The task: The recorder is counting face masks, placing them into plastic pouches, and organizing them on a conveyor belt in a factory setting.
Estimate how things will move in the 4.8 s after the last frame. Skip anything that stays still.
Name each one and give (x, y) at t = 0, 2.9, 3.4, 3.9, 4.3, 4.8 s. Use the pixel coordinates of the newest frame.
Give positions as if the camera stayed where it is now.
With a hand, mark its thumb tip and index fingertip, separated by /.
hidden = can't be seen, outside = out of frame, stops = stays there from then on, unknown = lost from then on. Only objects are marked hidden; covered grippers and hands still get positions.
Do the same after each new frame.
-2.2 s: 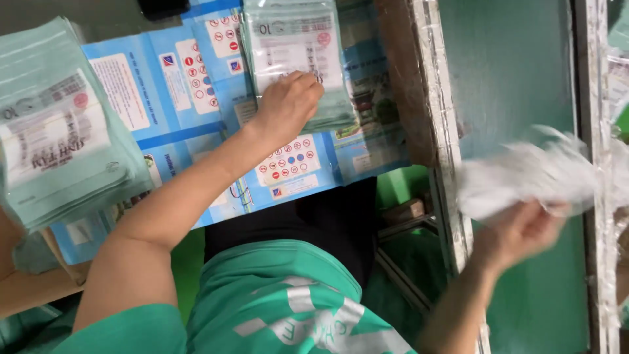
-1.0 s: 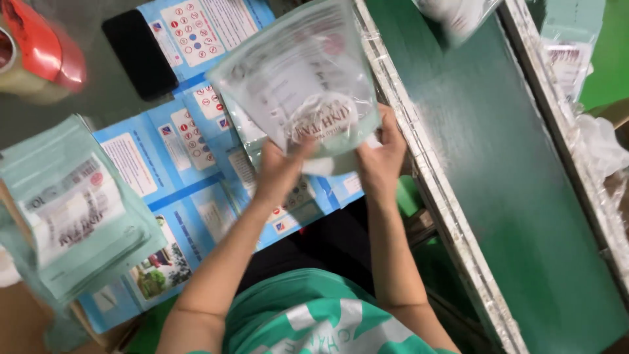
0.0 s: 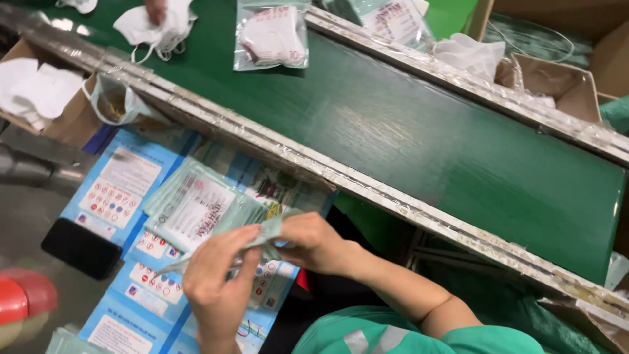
green and clear printed zip pouch: (241, 246) hidden (439, 168) stops
filled pouch of face masks: (271, 35) (271, 35) (271, 35) (287, 52) (345, 62) outside
red tape dispenser with tape roll: (25, 307) outside outside (28, 333) stops
left hand: (253, 242)/(243, 226) outside outside (218, 229)/(182, 216) (295, 250)/(291, 232) (303, 251)/(303, 239)

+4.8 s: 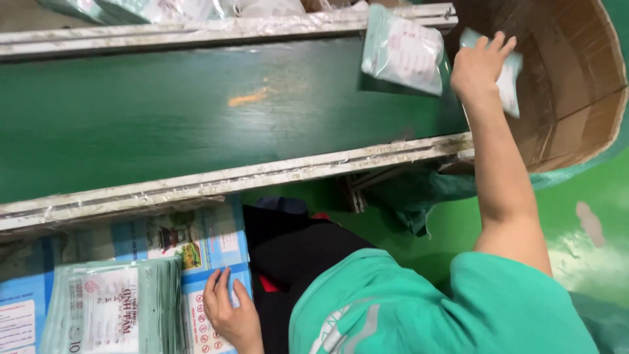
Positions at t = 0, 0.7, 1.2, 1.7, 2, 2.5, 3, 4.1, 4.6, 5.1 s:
green and clear printed zip pouch: (403, 52) (503, 99) hidden hidden hidden hidden hidden hidden hidden hidden
filled pouch of face masks: (496, 74) (484, 125) hidden hidden hidden hidden hidden hidden hidden hidden
stack of white face masks: hidden hidden hidden outside outside (220, 128) (249, 119) (231, 140) (172, 314) (177, 307)
green and clear printed zip pouch: (116, 310) (116, 310) (116, 310) (116, 310) (116, 310) (116, 310) (116, 310) (125, 338) (129, 303) (105, 313)
left hand: (235, 282)/(227, 272) (231, 288)/(225, 278) (248, 297)/(239, 288) (243, 322)/(238, 314) (180, 321)/(157, 322) (212, 163)/(173, 142) (268, 154)/(196, 113) (148, 347)/(140, 351) (167, 315)/(158, 315) (144, 333)/(142, 340)
right hand: (453, 65)/(459, 45) (423, 96)/(433, 82) (211, 150)/(179, 126) outside outside (252, 136)/(226, 46) (260, 128)/(255, 53) (237, 135)/(229, 126) (173, 295)/(160, 284) (192, 294)/(186, 277)

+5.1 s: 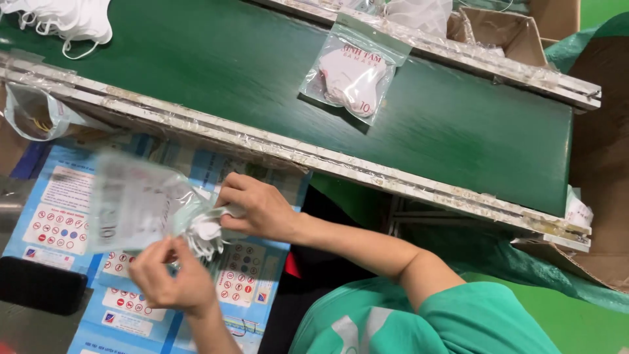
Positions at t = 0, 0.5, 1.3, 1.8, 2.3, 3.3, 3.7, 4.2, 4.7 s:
stack of white face masks: (204, 228) (196, 229) (222, 217) (209, 267) (264, 277) (256, 270) (288, 217) hidden hidden
green and clear printed zip pouch: (147, 205) (137, 230) (207, 213) (188, 262) (238, 267) (242, 260) (278, 213) (547, 124) hidden
left hand: (172, 234)/(169, 238) (202, 239)/(166, 239) (220, 267)/(204, 256) (189, 302)/(193, 265) (205, 283)/(207, 266) (242, 258)/(234, 254) (221, 251)/(212, 234) (231, 255)/(217, 237) (134, 289)/(97, 295)
right hand: (221, 224)/(222, 208) (210, 219)/(214, 190) (263, 216)/(259, 194) (264, 211)/(266, 189) (264, 216)/(266, 213) (256, 249)/(255, 244) (317, 219)/(310, 203) (337, 188)/(313, 170) (175, 215)/(160, 187)

